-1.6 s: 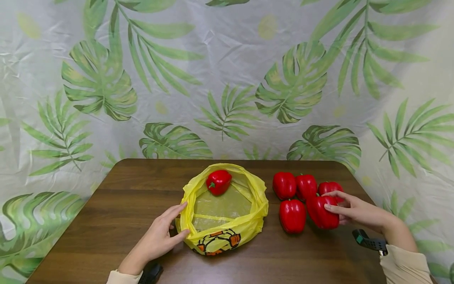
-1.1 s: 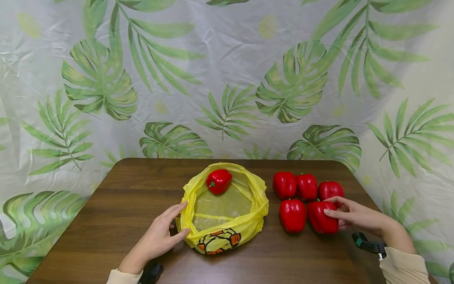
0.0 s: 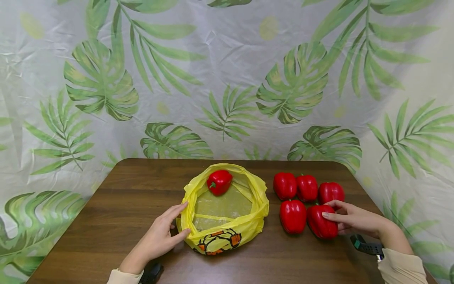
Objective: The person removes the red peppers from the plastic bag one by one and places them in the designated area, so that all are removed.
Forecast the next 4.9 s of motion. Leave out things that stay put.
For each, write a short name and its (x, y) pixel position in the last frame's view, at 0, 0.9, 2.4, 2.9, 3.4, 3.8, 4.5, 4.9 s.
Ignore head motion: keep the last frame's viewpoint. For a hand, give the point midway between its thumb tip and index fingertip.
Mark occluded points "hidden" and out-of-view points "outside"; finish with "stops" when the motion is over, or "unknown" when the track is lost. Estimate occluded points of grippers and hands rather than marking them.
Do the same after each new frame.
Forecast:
right hand: (326, 211) (325, 211) (329, 199) (311, 179) (286, 172) (267, 170) (246, 171) (232, 172)

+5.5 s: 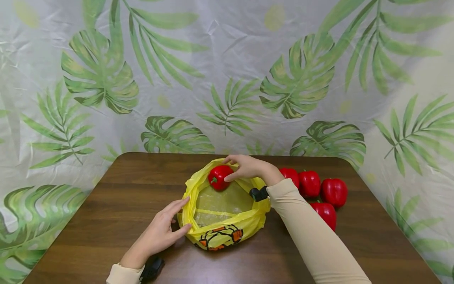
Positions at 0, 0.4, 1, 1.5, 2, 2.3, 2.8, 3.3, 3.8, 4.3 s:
red bell pepper: (221, 177) (221, 177) (219, 179) (218, 183) (218, 186) (218, 187) (220, 193) (222, 197) stops
right hand: (226, 171) (222, 171) (219, 176) (218, 180) (218, 181) (217, 182) (221, 187) (222, 189) (221, 190) (220, 192)

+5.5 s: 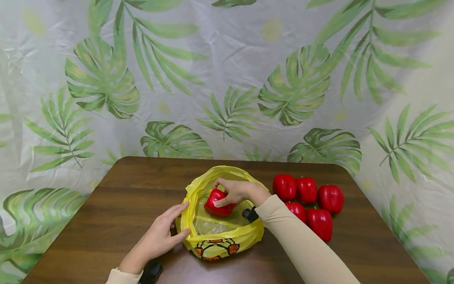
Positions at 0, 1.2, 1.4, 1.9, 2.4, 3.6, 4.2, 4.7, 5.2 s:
red bell pepper: (220, 204) (234, 193) (237, 192) (246, 189) (262, 188) (299, 192) (321, 199) (334, 204) (342, 209)
right hand: (218, 197) (232, 188) (236, 185) (247, 181) (263, 179) (302, 183) (327, 187) (338, 193) (349, 197)

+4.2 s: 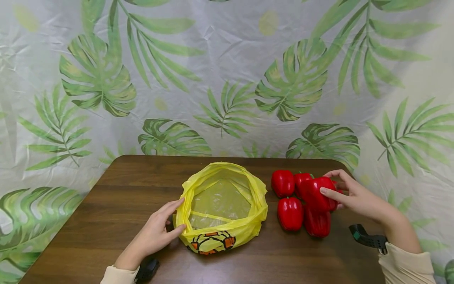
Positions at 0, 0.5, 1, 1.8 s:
red bell pepper: (319, 194) (331, 199) (340, 204) (351, 216)
right hand: (325, 182) (336, 188) (347, 192) (359, 203)

